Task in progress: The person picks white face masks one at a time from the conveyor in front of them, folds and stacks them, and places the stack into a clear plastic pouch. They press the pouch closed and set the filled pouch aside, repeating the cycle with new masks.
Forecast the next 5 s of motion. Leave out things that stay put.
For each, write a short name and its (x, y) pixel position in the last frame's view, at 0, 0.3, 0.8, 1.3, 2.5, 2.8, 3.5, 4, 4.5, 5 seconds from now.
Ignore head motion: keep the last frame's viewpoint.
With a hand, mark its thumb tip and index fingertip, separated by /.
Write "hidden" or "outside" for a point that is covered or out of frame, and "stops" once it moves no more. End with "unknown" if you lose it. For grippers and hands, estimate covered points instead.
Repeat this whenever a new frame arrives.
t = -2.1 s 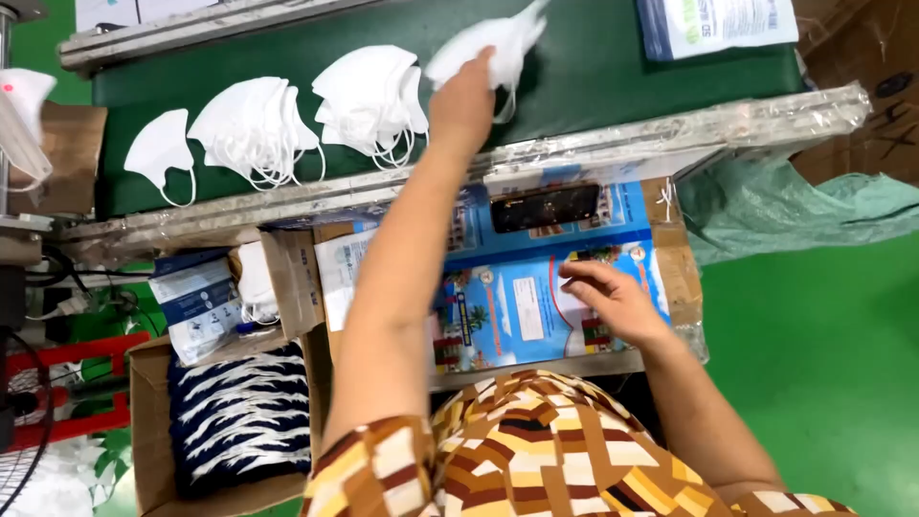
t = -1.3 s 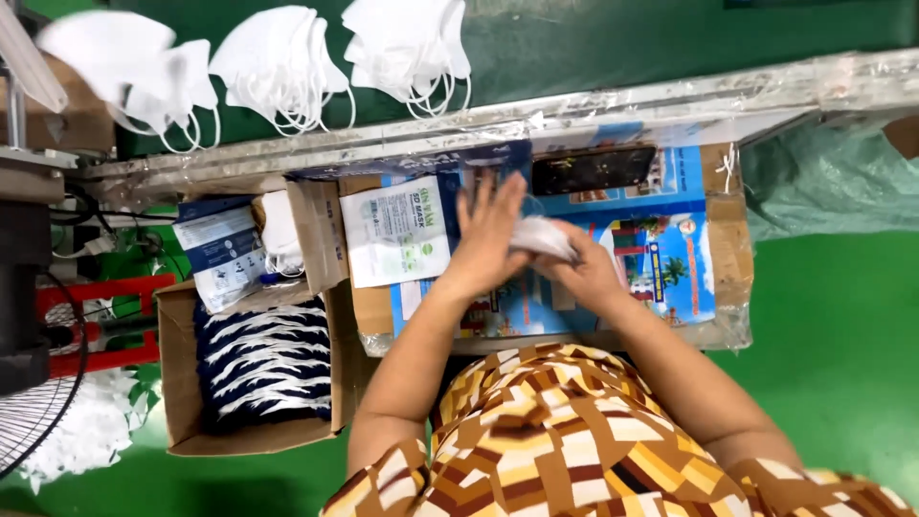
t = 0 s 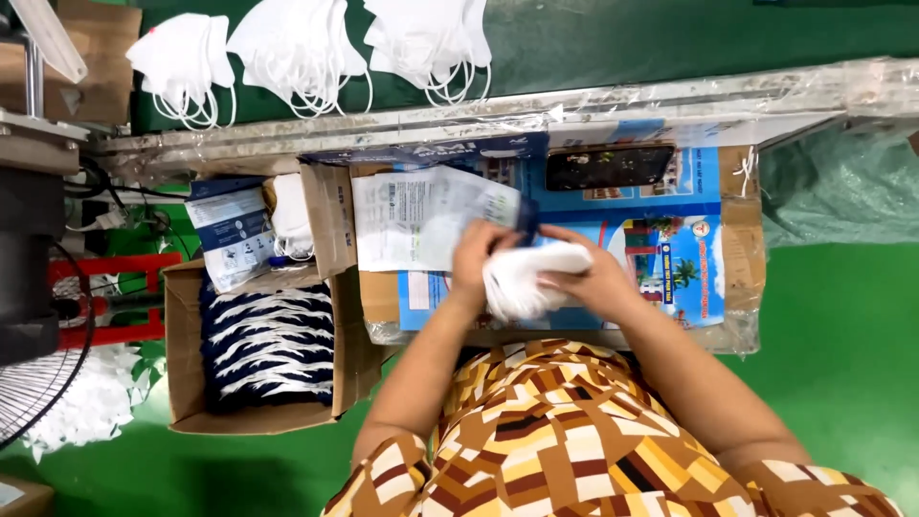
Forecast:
stack of white face masks: (531, 276) (575, 239) (550, 266) hidden hidden hidden hidden hidden hidden hidden
stack of white face masks: (427, 36) (427, 36) (427, 36) (427, 36) (568, 223) (552, 254) (590, 244) (533, 272) (556, 261) hidden
white and navy mask pouch: (481, 218) (485, 248) (526, 292) (537, 295) (864, 10) (864, 10) hidden hidden hidden hidden
white and navy mask pouch: (395, 221) (395, 221) (395, 221) (395, 221) (395, 221) (395, 221) (438, 215) (485, 227) (528, 276) (534, 299)
left hand: (509, 239)/(502, 234) (539, 259)/(535, 254) (528, 257)/(523, 254) (542, 266)/(540, 259) (529, 236)/(535, 190) (537, 291)/(545, 213) (481, 242)/(479, 220) (514, 243)/(505, 242) (524, 249)/(508, 207) (543, 295)/(541, 279)
right hand: (540, 280)/(542, 237) (554, 253)/(557, 239) (565, 294)/(548, 282) (559, 272)/(552, 261) (588, 237)/(590, 205) (540, 284)/(565, 218) (612, 236)/(609, 212) (543, 282)/(544, 250) (546, 290)/(537, 277) (552, 302)/(546, 286)

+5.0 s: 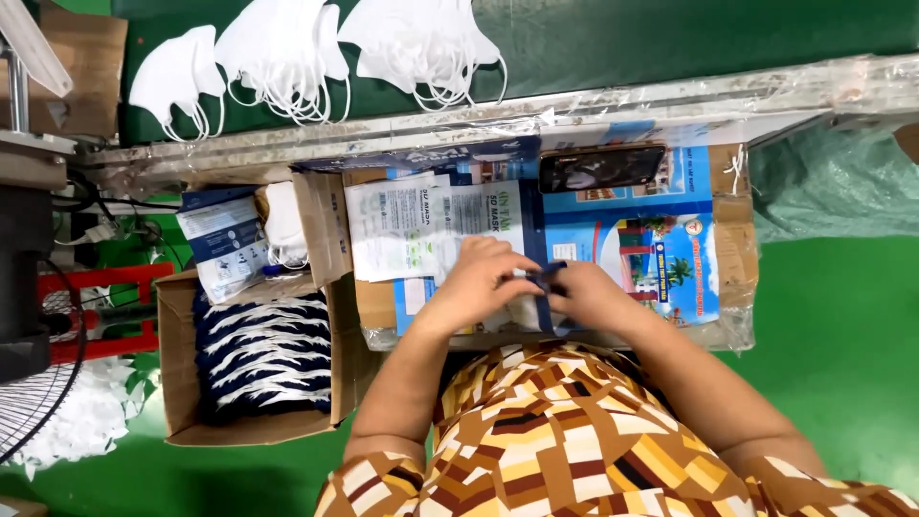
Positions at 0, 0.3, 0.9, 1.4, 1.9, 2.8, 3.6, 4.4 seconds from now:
stack of white face masks: (419, 40) (419, 40) (419, 40) (576, 152) (588, 238) (577, 270) (578, 247) hidden
white and navy mask pouch: (526, 302) (523, 294) (700, 63) (771, 1) (771, 1) (771, 1) (771, 1) hidden
white and navy mask pouch: (485, 218) (485, 218) (485, 218) (485, 218) (485, 218) (488, 213) (536, 259) (540, 291)
left hand: (537, 296)/(535, 280) (526, 275)/(528, 267) (472, 103)/(422, 47) (515, 205)/(523, 168) (552, 281)/(572, 206) (540, 231)/(521, 213) (527, 237)/(520, 211) (542, 262)/(544, 254)
right hand: (549, 302)/(542, 287) (547, 277)/(534, 264) (627, 218)/(625, 189) (620, 233)/(632, 173) (551, 281)/(579, 205) (583, 291)/(579, 271) (560, 278)/(550, 271) (561, 272)/(555, 252)

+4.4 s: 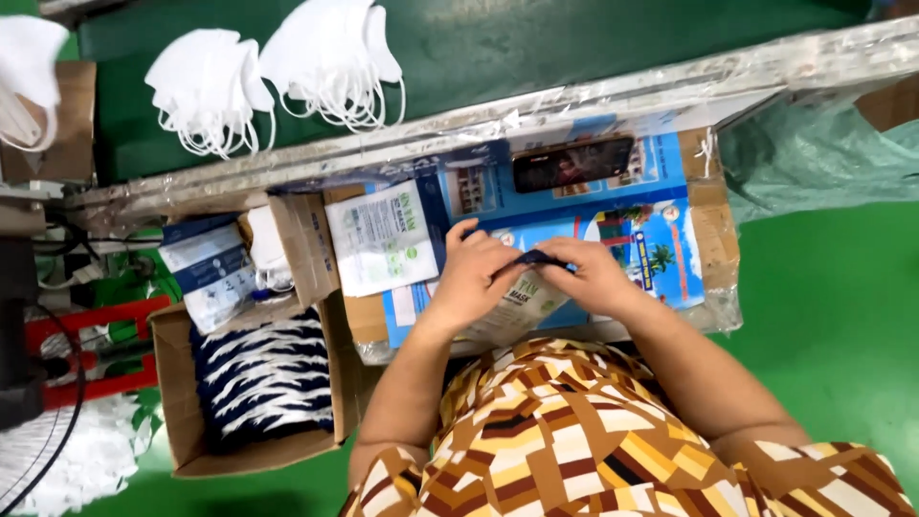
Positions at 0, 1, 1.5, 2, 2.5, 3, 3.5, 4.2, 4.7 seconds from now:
stack of white face masks: (330, 55) (330, 55) (366, 3) (528, 244) (527, 259) (565, 236) (486, 270) (522, 259) hidden
white and navy mask pouch: (520, 299) (504, 274) outside hidden hidden hidden hidden hidden hidden
white and navy mask pouch: (388, 237) (388, 237) (388, 237) (388, 237) (388, 237) (392, 232) (431, 231) (495, 297) (487, 295)
left hand: (523, 268)/(524, 260) (477, 239)/(469, 236) (396, 48)/(381, 15) (484, 252)/(463, 179) (525, 291)/(541, 228) (453, 242)/(445, 218) (492, 242)/(481, 245) (501, 266)/(492, 258) (508, 267)/(506, 261)
right hand: (545, 275)/(536, 256) (565, 262)/(559, 255) (593, 225)/(584, 205) (551, 257)/(552, 225) (528, 274)/(527, 246) (592, 233)/(591, 221) (519, 280)/(512, 236) (531, 287)/(520, 271) (537, 271)/(528, 235)

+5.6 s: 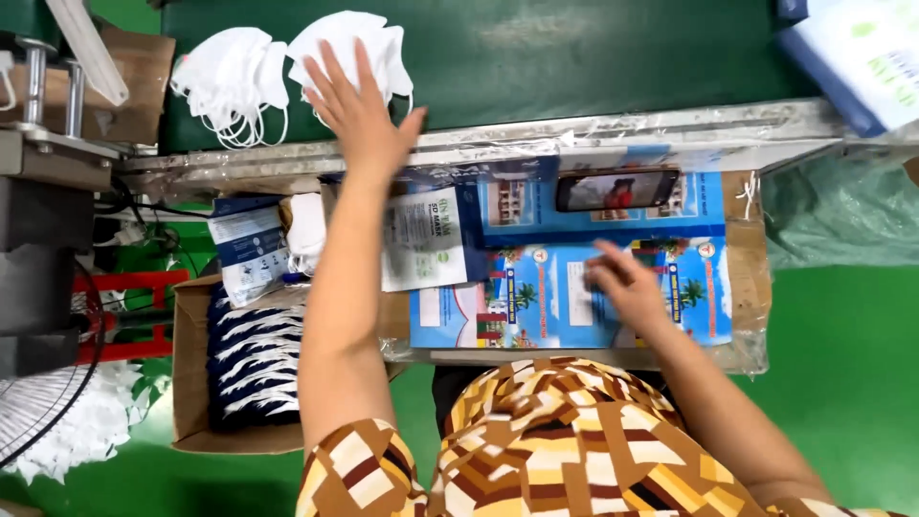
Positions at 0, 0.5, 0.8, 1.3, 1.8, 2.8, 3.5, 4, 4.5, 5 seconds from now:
stack of white face masks: (352, 60) (507, 106) (582, 260) (536, 281) (486, 297) (612, 265) (630, 273) (601, 272) (604, 245) (604, 240)
white and navy mask pouch: (428, 237) (428, 237) (428, 237) (428, 237) (428, 237) (428, 237) (428, 237) (428, 237) (432, 229) (502, 228)
left hand: (420, 113)/(353, 43) (437, 165)/(436, 139) (531, 289)/(538, 248) (513, 292)/(523, 254) (512, 292)/(513, 256) (547, 298)/(545, 238) (544, 287)/(555, 244) (499, 256)/(503, 225) (465, 227)/(455, 224) (511, 268)/(505, 276)
right hand: (595, 274)/(596, 248) (587, 276)/(579, 251) (568, 277)/(571, 248) (539, 300)/(549, 249) (526, 287)/(519, 265) (563, 303)/(575, 236) (557, 304)/(570, 250) (593, 292)/(571, 267) (596, 273)/(583, 255) (555, 260)/(564, 243)

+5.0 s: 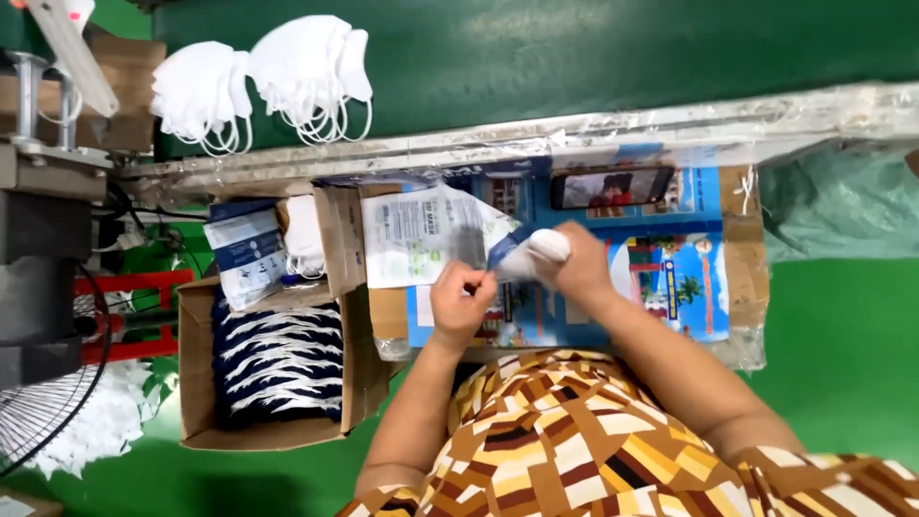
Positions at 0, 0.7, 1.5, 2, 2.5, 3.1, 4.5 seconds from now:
stack of white face masks: (543, 250) (512, 284) hidden hidden hidden hidden hidden
stack of white face masks: (310, 72) (310, 72) (310, 72) (310, 72) (506, 226) (525, 264) (517, 291)
white and navy mask pouch: (467, 234) (501, 308) (502, 303) (731, 41) (749, 40) stops
left hand: (488, 270)/(481, 278) (484, 271)/(477, 268) (475, 272)/(472, 270) (493, 77)/(424, 9) (471, 244)/(477, 213) (507, 280)/(518, 248) (459, 234)/(451, 242)
right hand: (534, 261)/(541, 244) (531, 309)/(517, 301) (558, 290)/(547, 281) (568, 249)/(568, 233) (576, 250)/(573, 201) (529, 299)/(541, 232) (537, 305)/(531, 287)

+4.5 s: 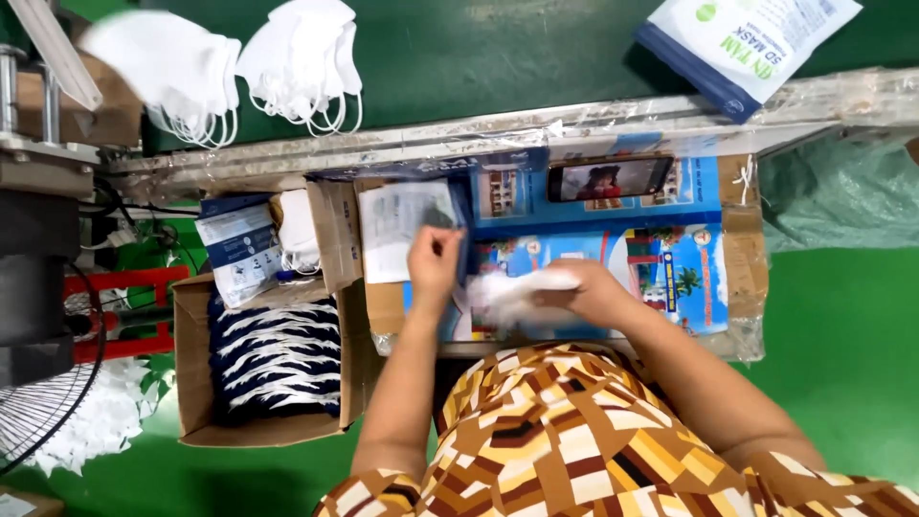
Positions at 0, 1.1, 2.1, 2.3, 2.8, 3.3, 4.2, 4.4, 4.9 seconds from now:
stack of white face masks: (520, 292) (560, 267) (578, 255) (573, 260) (539, 266) (572, 254) hidden hidden hidden
white and navy mask pouch: (414, 230) (450, 245) (460, 241) (459, 242) (478, 241) (482, 262) (532, 315) (522, 310) (511, 296)
left hand: (460, 233)/(452, 241) (542, 301)/(544, 223) (507, 268)/(502, 243) (502, 265)/(498, 241) (514, 258)/(505, 262) (537, 274)/(525, 276) (546, 299)/(536, 285) (523, 290)/(514, 278) (497, 268)/(499, 260)
right hand: (539, 305)/(533, 287) (558, 276)/(560, 235) (587, 266)/(574, 242) (582, 271)/(570, 246) (551, 275)/(553, 250) (549, 268)/(554, 251) (553, 314)/(546, 304) (553, 307)/(542, 283) (574, 281)/(565, 268)

